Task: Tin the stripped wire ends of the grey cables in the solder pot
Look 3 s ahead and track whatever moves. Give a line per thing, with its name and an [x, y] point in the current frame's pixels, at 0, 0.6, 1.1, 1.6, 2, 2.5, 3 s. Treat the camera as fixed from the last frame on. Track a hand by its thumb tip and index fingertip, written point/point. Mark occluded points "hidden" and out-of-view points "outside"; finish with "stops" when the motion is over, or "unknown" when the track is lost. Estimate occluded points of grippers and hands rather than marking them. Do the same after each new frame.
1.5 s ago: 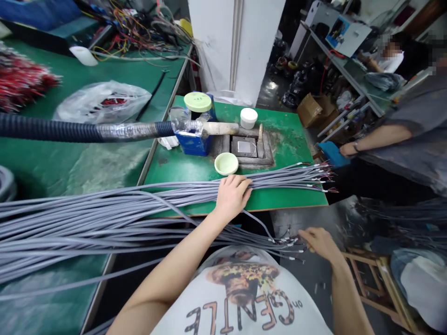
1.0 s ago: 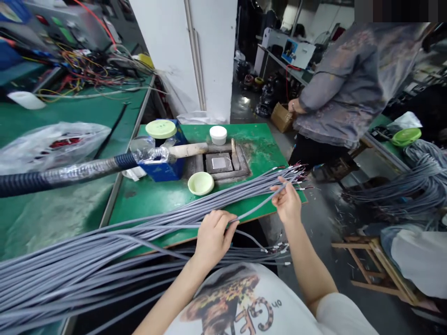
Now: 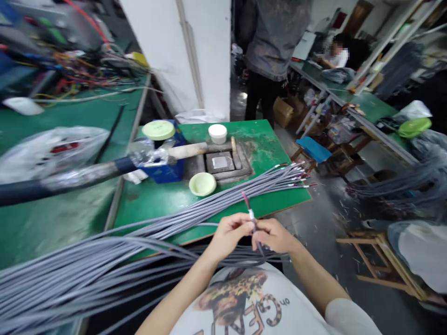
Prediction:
grey cable with stripped ends: [258, 243] [243, 225] [238, 225] [241, 242] [239, 242] [239, 242] [229, 236]
left hand: [249, 224]/[251, 223] [223, 211]/[221, 210] [218, 208]/[216, 209] [221, 212]/[221, 214] [213, 211]/[211, 212] [208, 215]/[211, 217] [208, 212]/[210, 213]
right hand: [251, 239]/[250, 247] [240, 226]/[253, 236] [235, 228]/[249, 237] [233, 227]/[229, 237] [228, 226]/[229, 235] [226, 223]/[231, 235] [222, 228]/[229, 238]

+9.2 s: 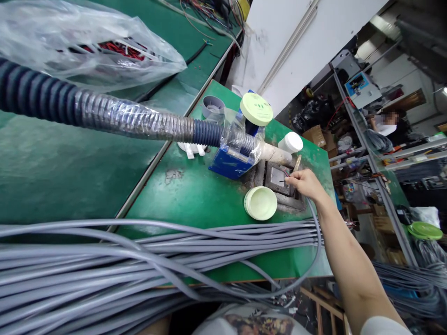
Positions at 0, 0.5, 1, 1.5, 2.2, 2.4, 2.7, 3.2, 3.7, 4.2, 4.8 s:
grey cable with stripped ends: [318, 242] [326, 245] [351, 317] outside outside outside outside outside outside outside outside
right hand: [287, 179]/[289, 185] [296, 184]/[307, 196] [330, 255]/[333, 270] [329, 326]/[320, 328] outside/[300, 333] [302, 330]/outside [297, 330]/[289, 334] outside [321, 334]/outside outside outside

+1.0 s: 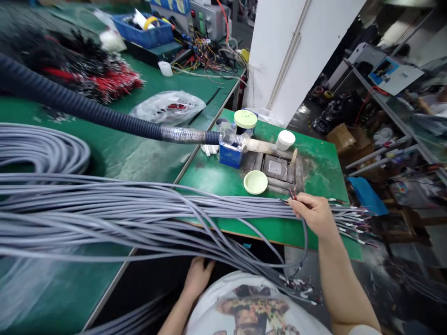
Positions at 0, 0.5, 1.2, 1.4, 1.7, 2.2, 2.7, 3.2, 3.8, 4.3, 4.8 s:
grey cable with stripped ends: [306, 242] [301, 280] [281, 281] [276, 275] [276, 276] [267, 279] [263, 273] [273, 265] [263, 275] [329, 261] [319, 244]
left hand: [218, 257]/[215, 250] [271, 252]/[270, 240] [260, 238]/[258, 240] [266, 251]/[263, 251] [262, 240]/[262, 228] [267, 258]/[268, 254] [262, 254]/[262, 252] [255, 246]/[255, 247] [243, 229]/[250, 219] [214, 243]/[216, 237] [198, 223]/[199, 218]
right hand: [290, 201]/[297, 215] [281, 239]/[279, 244] [269, 250]/[266, 246] [268, 247]/[265, 255] [265, 247]/[263, 254] [257, 240]/[258, 244] [266, 231]/[266, 237] [260, 237]/[257, 247] [259, 254]/[246, 250] [276, 177]/[271, 174] [265, 175]/[261, 176]

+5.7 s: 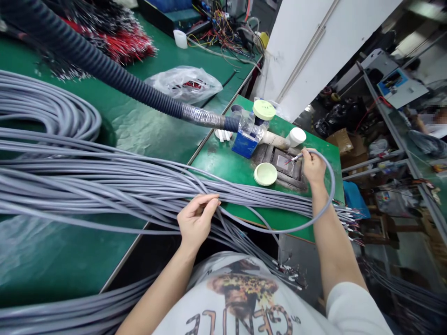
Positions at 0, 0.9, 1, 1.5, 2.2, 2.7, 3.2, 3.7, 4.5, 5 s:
grey cable with stripped ends: [325, 209] [322, 241] [299, 254] [271, 266] [272, 278] [271, 274] [263, 272] [308, 275] hidden hidden
grey cable with stripped ends: hidden hidden hidden hidden hidden hidden hidden hidden [293, 211] [318, 237]
left hand: [216, 201]/[217, 197] [233, 208]/[238, 203] [247, 214]/[253, 207] [258, 233]/[263, 229] [259, 237]/[262, 233] [261, 232]/[254, 240] [260, 228]/[259, 239] [282, 235]/[284, 238] [284, 210]/[283, 209] [287, 235]/[288, 233]
right hand: [306, 151]/[301, 152] [294, 204]/[289, 194] [276, 221]/[270, 216] [272, 259]/[258, 262] [269, 263]/[260, 264] [267, 257]/[259, 254] [266, 255]/[255, 253] [313, 280]/[306, 271] [298, 232]/[289, 225] [383, 241]/[371, 228]

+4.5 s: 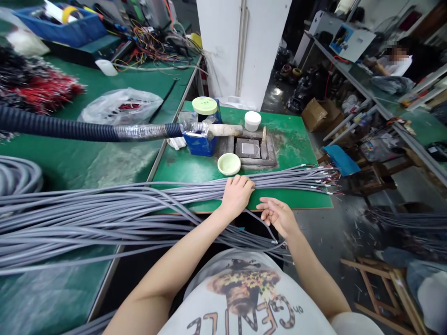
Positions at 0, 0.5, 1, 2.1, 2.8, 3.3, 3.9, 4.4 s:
grey cable with stripped ends: [262, 186] [286, 199] [268, 234] [254, 233] [252, 229] [269, 204] [272, 191] [281, 182]
left hand: [253, 189]/[253, 188] [258, 209]/[260, 207] [258, 213]/[257, 218] [238, 198]/[236, 198] [237, 204]/[236, 206] [220, 192]/[219, 192] [222, 193]/[225, 189] [222, 192]/[224, 188]
right hand: [269, 202]/[262, 200] [340, 180]/[329, 174] [264, 226]/[257, 226] [245, 221]/[244, 231] [244, 202]/[239, 202] [241, 168]/[242, 173] [232, 160]/[233, 163] [256, 144]/[258, 150]

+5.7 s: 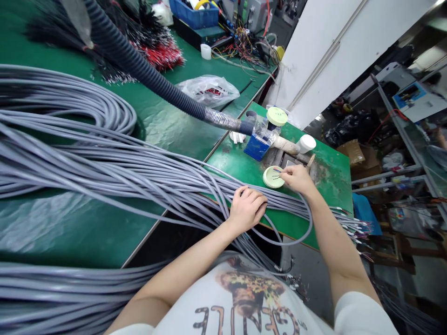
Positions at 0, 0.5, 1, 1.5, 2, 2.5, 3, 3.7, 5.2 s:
grey cable with stripped ends: [311, 225] [316, 222] [313, 212] [312, 212] [319, 217] [308, 253] [291, 253] [290, 261] [331, 217]
left hand: [265, 205]/[268, 202] [265, 204]/[267, 201] [265, 204]/[267, 201] [265, 204]/[268, 201] [265, 203]/[268, 201] [276, 212]/[275, 208] [281, 216]/[281, 212] [290, 234]/[289, 232] [256, 194]/[258, 190]
right hand: [283, 175]/[281, 179] [291, 172]/[289, 176] [302, 168]/[301, 170] [301, 168]/[299, 170] [304, 169]/[303, 176] [290, 201]/[289, 208] [286, 218]/[284, 201] [288, 220]/[287, 218] [299, 174]/[293, 174]

